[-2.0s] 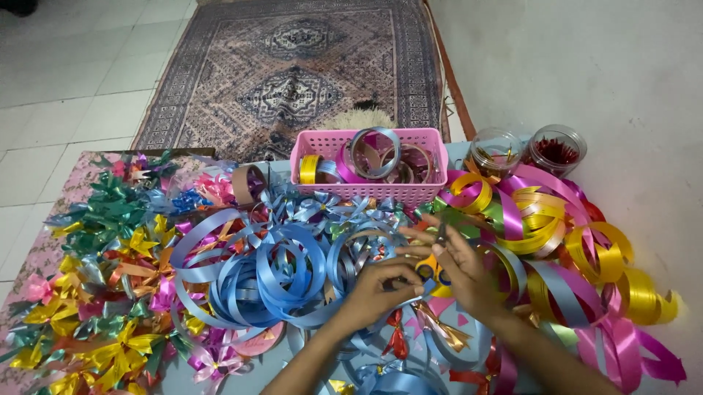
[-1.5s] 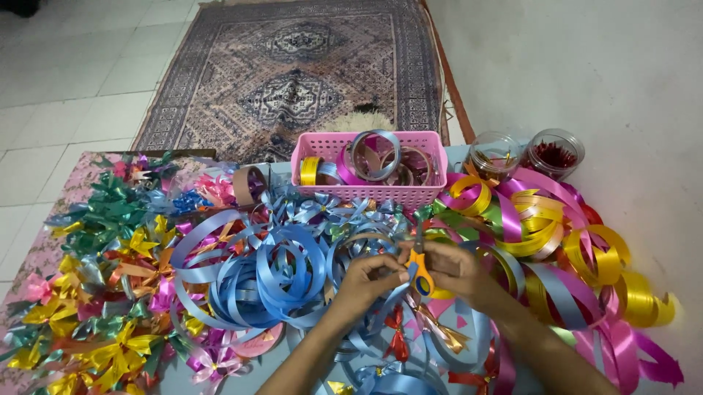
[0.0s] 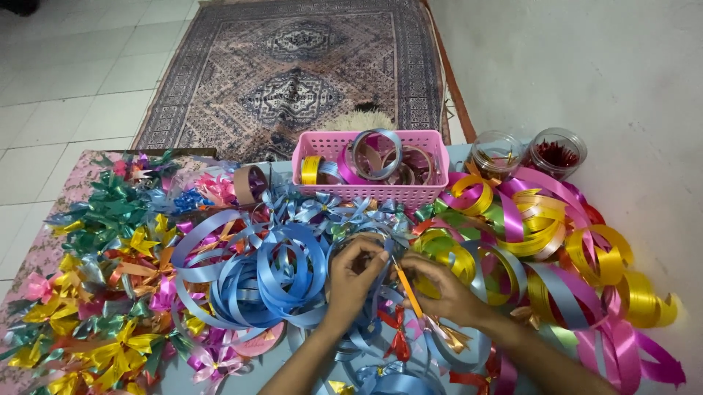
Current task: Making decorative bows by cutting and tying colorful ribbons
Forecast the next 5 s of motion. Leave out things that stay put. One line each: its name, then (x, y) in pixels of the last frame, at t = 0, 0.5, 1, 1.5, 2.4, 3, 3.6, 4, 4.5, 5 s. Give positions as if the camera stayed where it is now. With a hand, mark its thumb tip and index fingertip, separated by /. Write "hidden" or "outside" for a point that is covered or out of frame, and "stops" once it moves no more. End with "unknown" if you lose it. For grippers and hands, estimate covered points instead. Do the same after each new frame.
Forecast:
orange-handled scissors: (404, 281) (402, 278) (405, 277) (408, 276) (479, 224) hidden hidden hidden hidden hidden
long light blue ribbon strip: (379, 287) (378, 288) (381, 288) (385, 288) (480, 303) (479, 298) (429, 234) (397, 246) (396, 248) (402, 254)
left hand: (385, 257)/(385, 260) (382, 256)/(382, 256) (387, 259)/(387, 260) (381, 250)/(382, 252) (333, 227)/(304, 205) (342, 232)/(350, 228) (402, 281)/(402, 277) (399, 266)/(392, 260) (397, 268)/(401, 270) (395, 266)/(398, 262)
right hand: (401, 307)/(392, 275) (404, 301)/(390, 273) (407, 301)/(395, 270) (402, 294)/(394, 267) (467, 245)/(469, 242) (482, 254)/(492, 241) (460, 244)/(476, 248) (419, 277)/(431, 281) (413, 284)/(416, 257) (410, 291)/(412, 279)

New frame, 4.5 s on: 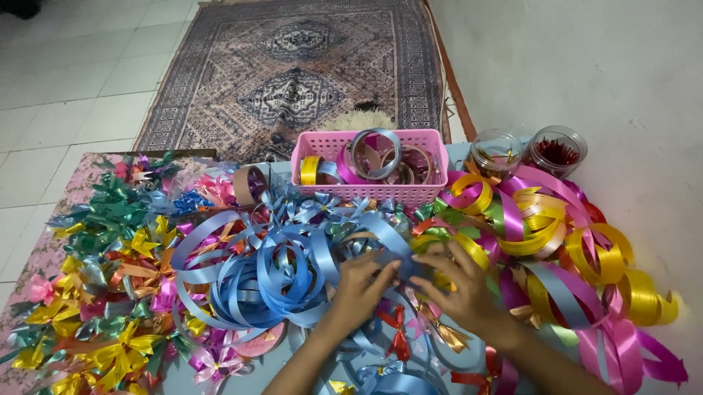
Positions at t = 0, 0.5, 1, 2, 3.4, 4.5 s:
orange-handled scissors: hidden hidden (466, 253) (455, 272) (453, 271) (459, 272)
long light blue ribbon strip: (395, 247) (401, 253) (379, 251) (424, 281) (413, 273) (415, 279)
left hand: (397, 267)/(400, 269) (394, 265)/(397, 261) (284, 224)/(292, 218) (417, 289)/(409, 296) (409, 279)/(412, 271) (410, 280)/(410, 278)
right hand: (413, 283)/(416, 256) (410, 290)/(412, 278) (439, 262)/(430, 258) (433, 287)/(413, 272) (421, 279)/(422, 278) (429, 282)/(427, 279)

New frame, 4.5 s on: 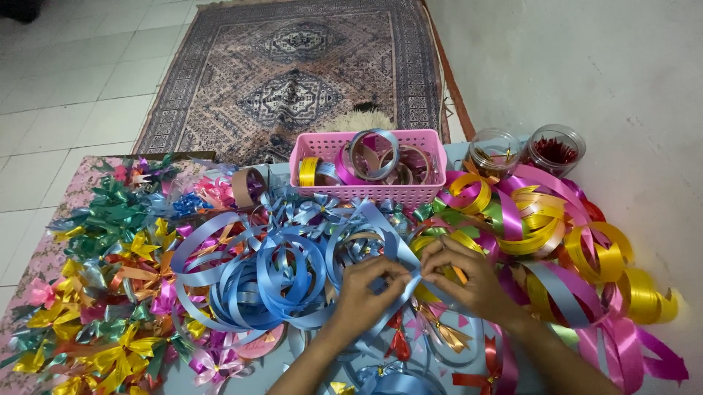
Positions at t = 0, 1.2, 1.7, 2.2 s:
orange-handled scissors: (457, 271) (457, 262) (461, 257) (459, 264)
left hand: (408, 280)/(408, 278) (413, 285)/(414, 280) (404, 278)/(407, 269) (406, 279)/(405, 262)
right hand: (427, 282)/(426, 279) (429, 270)/(436, 266) (437, 263)/(433, 255) (434, 274)/(431, 265)

